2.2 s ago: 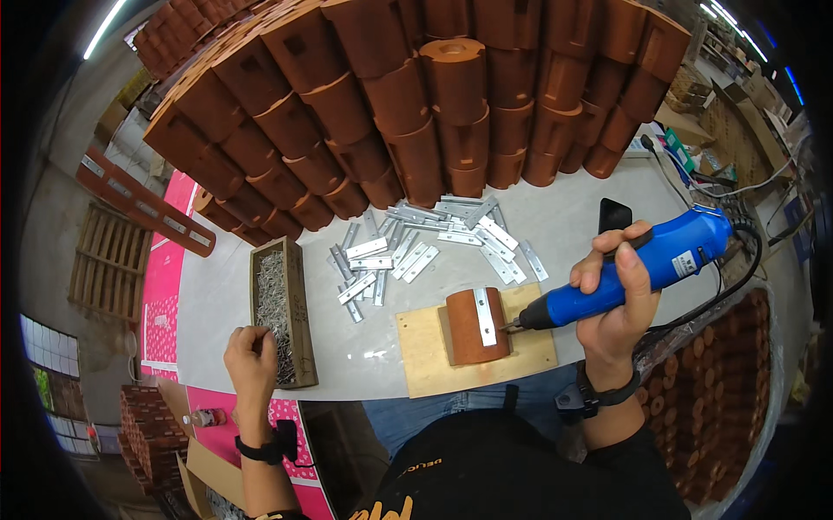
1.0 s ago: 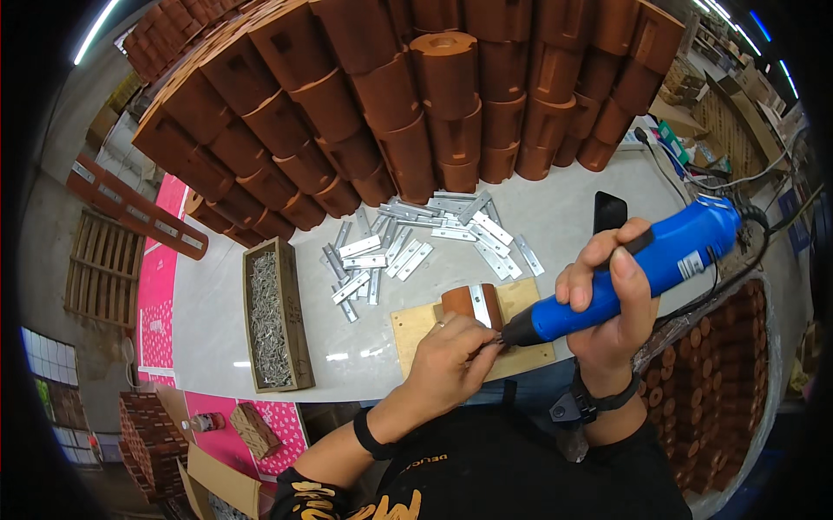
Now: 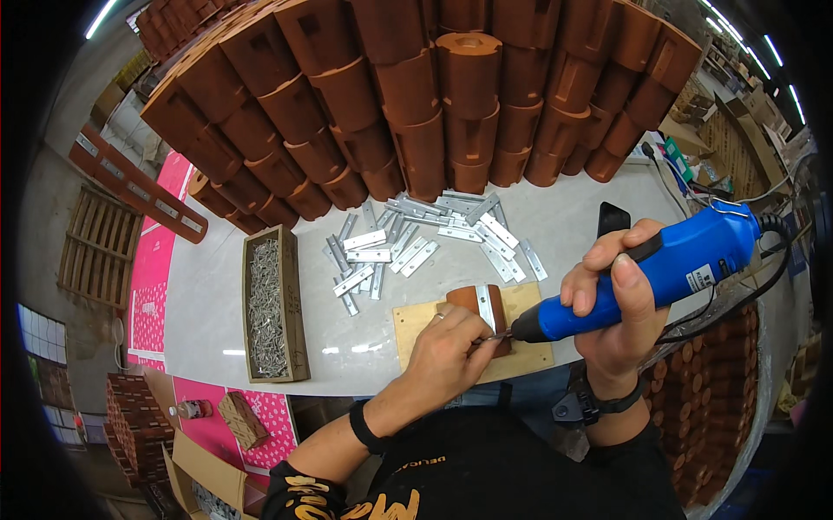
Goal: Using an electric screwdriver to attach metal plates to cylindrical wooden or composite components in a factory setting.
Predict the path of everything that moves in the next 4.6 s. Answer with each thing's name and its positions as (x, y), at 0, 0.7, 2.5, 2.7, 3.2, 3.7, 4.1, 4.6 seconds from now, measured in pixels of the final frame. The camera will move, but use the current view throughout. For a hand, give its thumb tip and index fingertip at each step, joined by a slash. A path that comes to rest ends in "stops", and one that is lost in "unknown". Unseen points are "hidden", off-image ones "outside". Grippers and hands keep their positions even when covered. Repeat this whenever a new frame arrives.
blue electric screwdriver: (651, 273) (637, 277) (651, 291) (633, 286) (591, 297) (587, 290) (572, 308) (589, 272)
brown wooden cylinder: (476, 315) (476, 313) (477, 322) (481, 327) (208, 278) (192, 281) (183, 283) (183, 283)
brown wooden cylinder: (208, 194) (208, 194) (208, 194) (208, 194) (208, 194) (208, 194) (201, 195) (328, 298)
left hand: (492, 341)/(487, 335) (502, 341)/(494, 324) (487, 324)/(445, 285) (492, 336)/(455, 287) (227, 295)/(195, 284) (199, 245)/(161, 246) (228, 203)/(202, 184) (356, 327)/(324, 264)
right hand: (624, 266)/(635, 230) (571, 276)/(601, 239) (634, 278)/(649, 247) (611, 274)/(625, 253) (571, 289)/(584, 267) (563, 285)/(578, 261) (532, 317)/(546, 284) (554, 274)/(567, 251)

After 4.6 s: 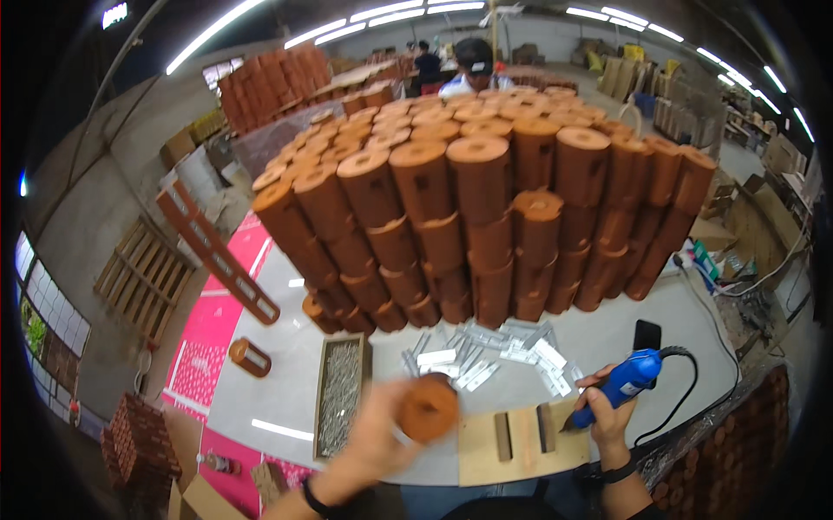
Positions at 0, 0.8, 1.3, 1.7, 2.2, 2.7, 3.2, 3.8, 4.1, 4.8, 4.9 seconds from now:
blue electric screwdriver: (620, 386) (616, 404) (595, 394) (607, 395) (627, 401) (631, 400) (626, 396) (614, 394) (609, 392) (597, 392) (608, 391)
brown wooden cylinder: (427, 408) (533, 432) stops
silver metal plate: hidden hidden hidden (446, 352) (516, 399) (526, 397) (529, 421) stops
left hand: (431, 430)/(415, 381) (514, 464)/(517, 417) (440, 379)/(436, 366) (441, 353)/(433, 353) (515, 381)/(507, 376) (526, 375)/(520, 366) (532, 446)/(521, 397) (520, 469)/(521, 400) (489, 441)/(483, 393) (326, 423)/(313, 415) (319, 414)/(310, 417)
right hand: (592, 390)/(603, 371) (587, 404)/(604, 383) (563, 401)/(581, 379) (574, 399)/(588, 380) (600, 411)/(608, 386) (613, 398)/(619, 382) (605, 397)/(611, 382) (585, 394)/(596, 381) (578, 395)/(590, 378) (564, 402)/(573, 385) (575, 397)/(583, 383)

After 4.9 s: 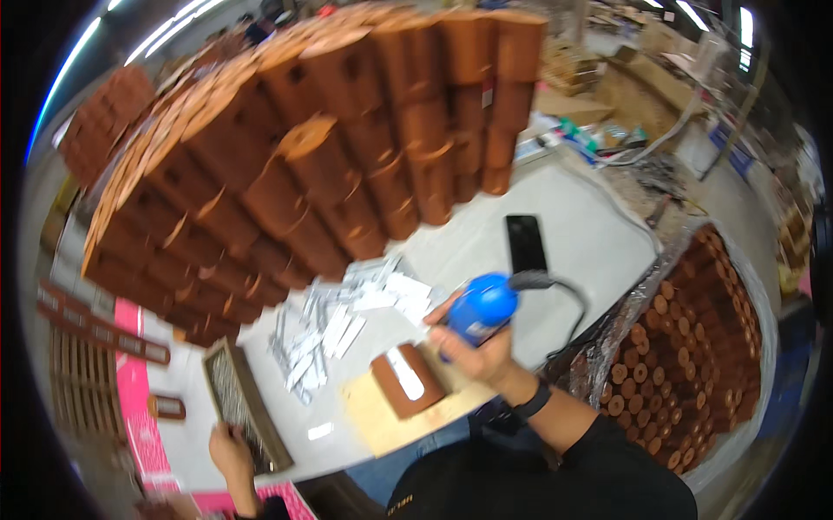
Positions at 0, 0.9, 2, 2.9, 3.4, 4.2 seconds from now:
blue electric screwdriver: (476, 313) (505, 279) (444, 273) (421, 288) (427, 284) (541, 299)
small metal screw: hidden (406, 370) (393, 361) (389, 360) (387, 359) hidden
left hand: (237, 427)/(231, 434) (394, 370)/(403, 370) (425, 369)/(409, 352) (423, 363)/(414, 355) (423, 366)/(412, 348) (242, 422)/(233, 416)
right hand: (435, 333)/(441, 313) (512, 247)/(505, 229) (389, 295)/(399, 260) (363, 322)/(371, 290) (377, 314)/(393, 281) (520, 293)/(531, 250)

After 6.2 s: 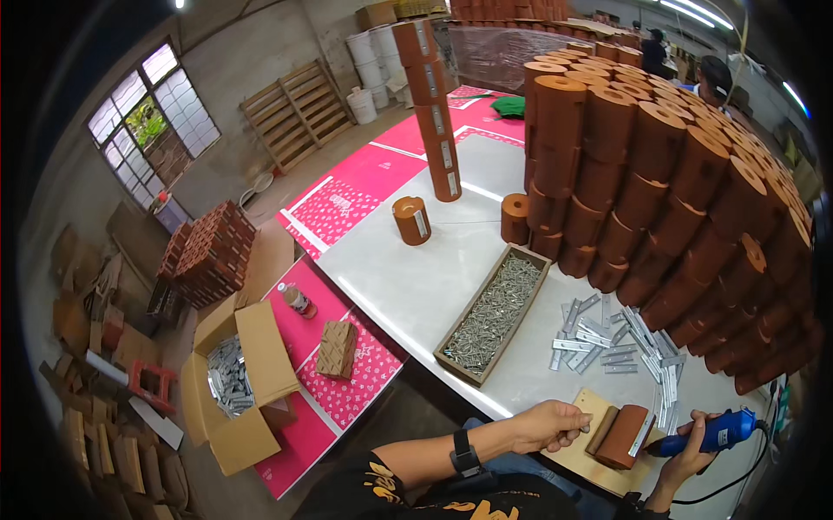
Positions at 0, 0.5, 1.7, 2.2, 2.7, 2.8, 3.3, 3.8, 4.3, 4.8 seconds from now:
blue electric screwdriver: (705, 434) (712, 452) (721, 458) (723, 460) (748, 440) (751, 437) (743, 441) (739, 445) (728, 454) (726, 455)
small metal screw: hidden hidden (633, 464) (634, 465) (653, 439) (654, 437) (650, 439) (648, 441) (646, 438) hidden
left hand: (589, 417)/(581, 431) (613, 442)/(612, 443) (631, 456)/(621, 464) (631, 463)/(622, 466) (631, 452)/(633, 445) (634, 448)/(636, 442) (625, 461)/(639, 440) (623, 460)/(635, 444) (623, 458)/(640, 441) (621, 460)/(646, 425)
right hand: (702, 420)/(710, 414) (720, 435)/(729, 426) (751, 443)/(754, 428) (750, 445)/(755, 430) (747, 428)/(761, 408) (738, 425)/(757, 407) (720, 426)/(742, 414) (717, 429)/(737, 418) (706, 435)/(722, 427) (693, 436)/(714, 420)

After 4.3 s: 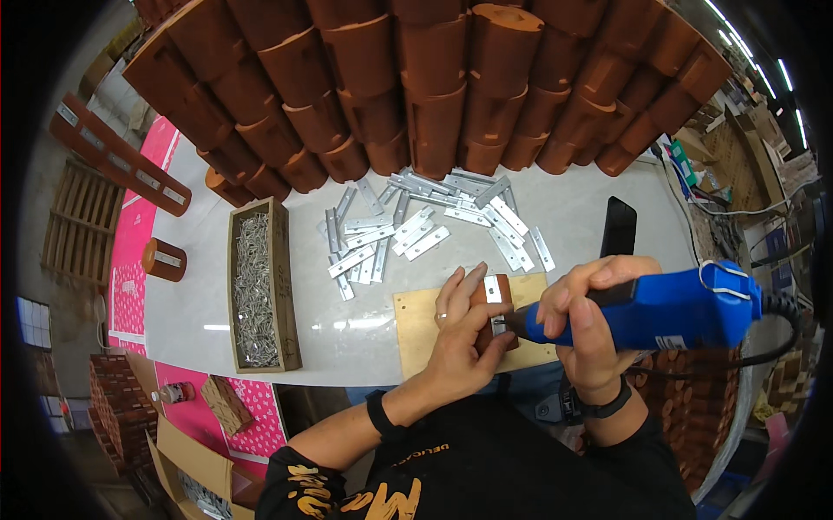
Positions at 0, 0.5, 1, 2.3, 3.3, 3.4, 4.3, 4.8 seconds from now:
blue electric screwdriver: (644, 312) (641, 309) (661, 292) (651, 325) (619, 286) (621, 287) (615, 302) (602, 257)
silver metal plate: hidden hidden hidden (469, 254) (495, 308) stops
left hand: (504, 337)/(508, 312) (505, 340)/(501, 292) (488, 353)/(490, 264) (483, 244)/(469, 224) (471, 312)/(458, 253) (472, 317)/(460, 258) (483, 311)/(463, 235) (179, 419)/(109, 361)
right hand: (578, 303)/(605, 273) (557, 310)/(583, 266) (664, 283)/(673, 257) (629, 322)/(643, 297) (583, 288)/(579, 280) (585, 289)/(580, 281) (582, 305)/(583, 292) (578, 255)/(589, 243)

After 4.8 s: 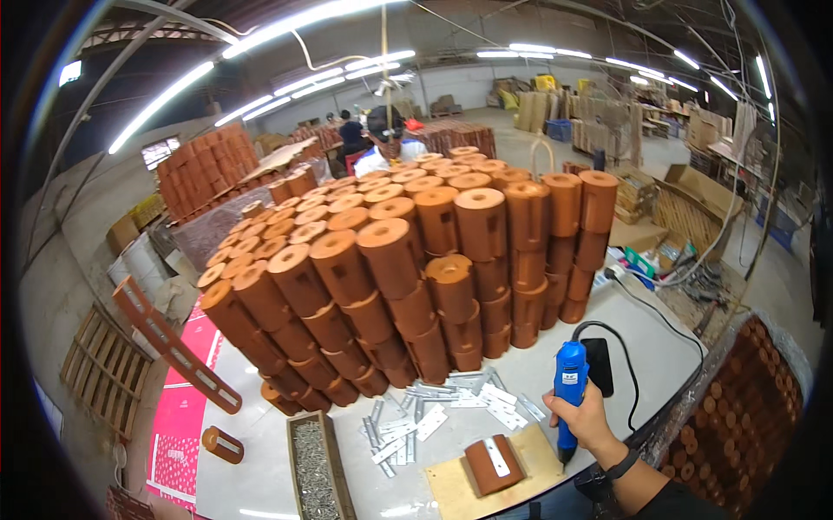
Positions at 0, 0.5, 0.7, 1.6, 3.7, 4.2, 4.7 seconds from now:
blue electric screwdriver: (569, 393) (546, 411) (549, 417) (561, 419) stops
left hand: (299, 508)/(253, 478) outside/(195, 508) outside/(184, 519) unknown
right hand: (548, 400)/(557, 387) (533, 416)/(547, 404) (536, 416)/(555, 403) (510, 373)/(517, 352) unknown

